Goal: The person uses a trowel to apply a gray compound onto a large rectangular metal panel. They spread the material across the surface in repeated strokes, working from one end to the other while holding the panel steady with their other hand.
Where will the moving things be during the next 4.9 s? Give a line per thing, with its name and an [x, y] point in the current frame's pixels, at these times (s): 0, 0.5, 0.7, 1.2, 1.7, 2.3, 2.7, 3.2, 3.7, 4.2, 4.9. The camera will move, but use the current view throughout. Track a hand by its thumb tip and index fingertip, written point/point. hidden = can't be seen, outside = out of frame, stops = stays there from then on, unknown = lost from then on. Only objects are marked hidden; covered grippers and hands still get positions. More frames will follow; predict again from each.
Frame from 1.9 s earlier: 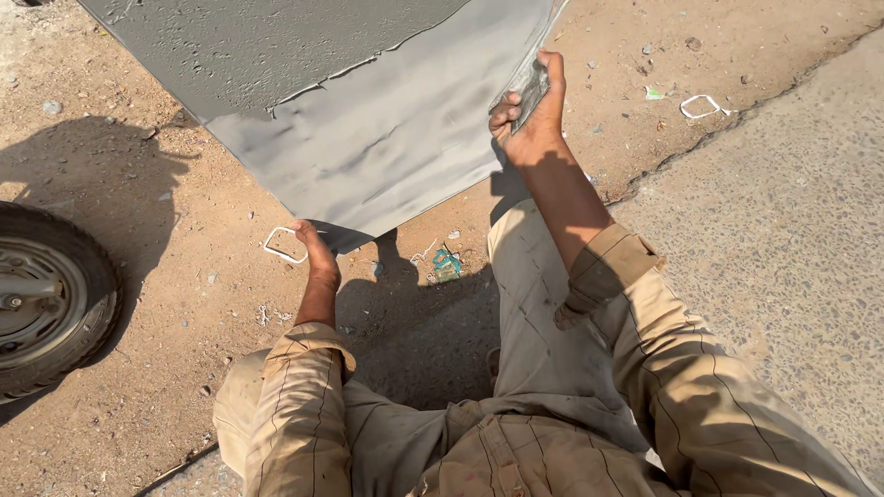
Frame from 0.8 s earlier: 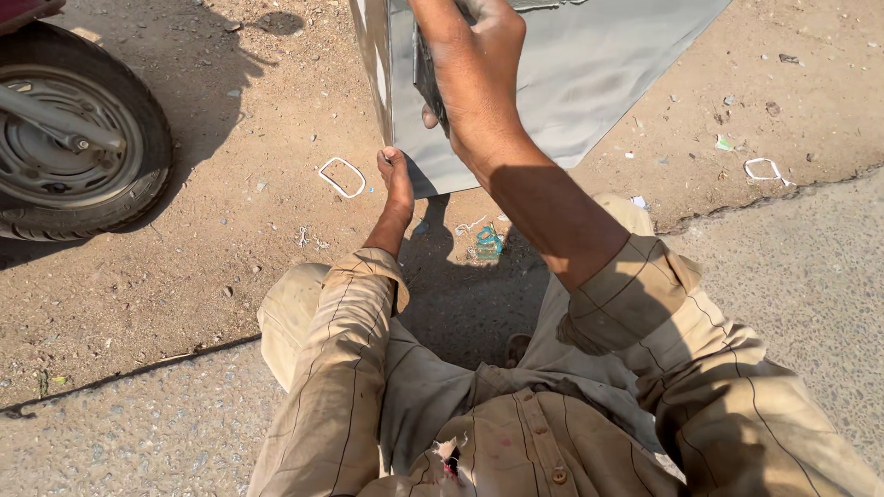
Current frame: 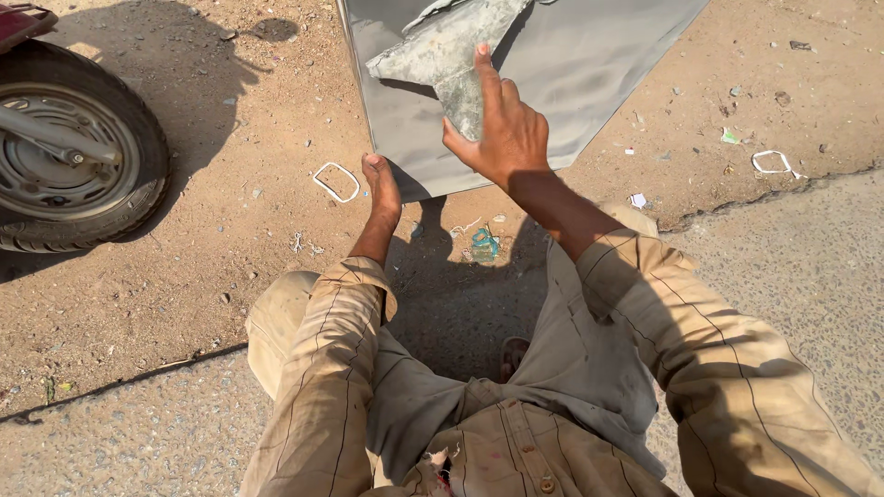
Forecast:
flat metal trowel: [453, 58] [662, 22] [688, 13] [705, 109] [572, 67] [332, 110] [410, 121] [594, 133] [722, 60] [544, 63] [388, 144]
left hand: [368, 142]/[358, 139] [372, 142]/[361, 151] [370, 145]/[359, 149] [375, 146]/[382, 141] [368, 142]/[361, 146] [373, 143]/[361, 135] [367, 151]/[362, 148] [378, 140]/[384, 140] [370, 145]/[364, 149] [372, 139]/[380, 144] [378, 129]/[389, 138]
right hand: [448, 128]/[490, 48] [658, 67]/outside [685, 50]/outside [674, 118]/[705, 117] [561, 50]/[579, 45] [281, 112]/[360, 103] [386, 159]/[422, 143] [604, 118]/[579, 135] [765, 21]/[713, 57] [523, 63]/[544, 43] [367, 185]/[412, 145]

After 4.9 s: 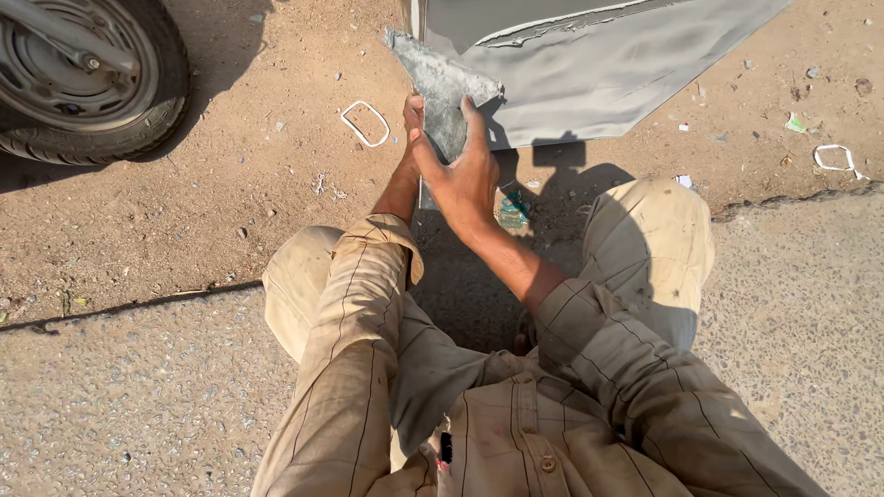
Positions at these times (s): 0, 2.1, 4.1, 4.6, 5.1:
flat metal trowel: [442, 94] hidden hidden hidden [549, 158]
left hand: [426, 73]/[433, 83] [420, 88]/[413, 93] unknown
right hand: [414, 139]/[468, 98] outside unknown

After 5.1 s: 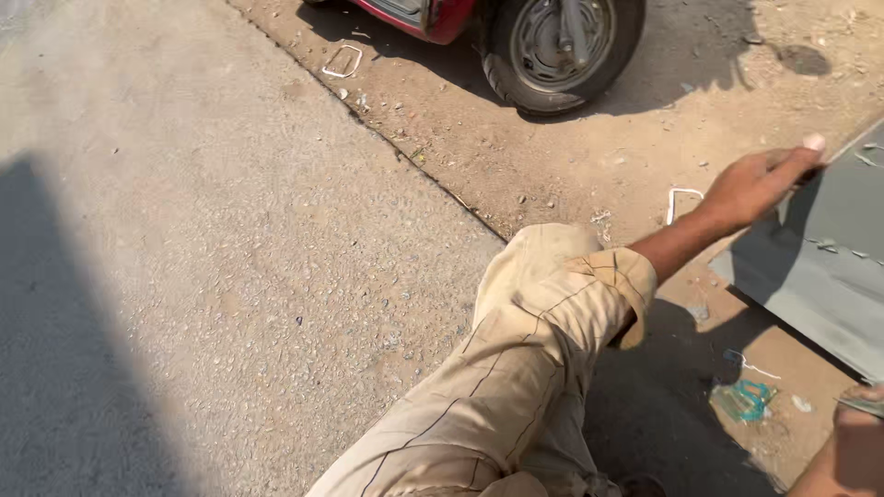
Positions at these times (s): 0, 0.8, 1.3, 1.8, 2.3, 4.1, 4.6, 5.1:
flat metal trowel: [863, 405] outside outside [721, 222] outside [804, 293] [726, 240] [831, 407]
left hand: [800, 148]/[802, 168] [767, 137]/[784, 179] [746, 118]/[800, 172] [659, 90]/[722, 100] [771, 118]/[790, 160] unknown
right hand: outside outside outside [699, 239]/[704, 240] [836, 352]/outside [779, 267]/[818, 291] [690, 237]/[723, 257] outside

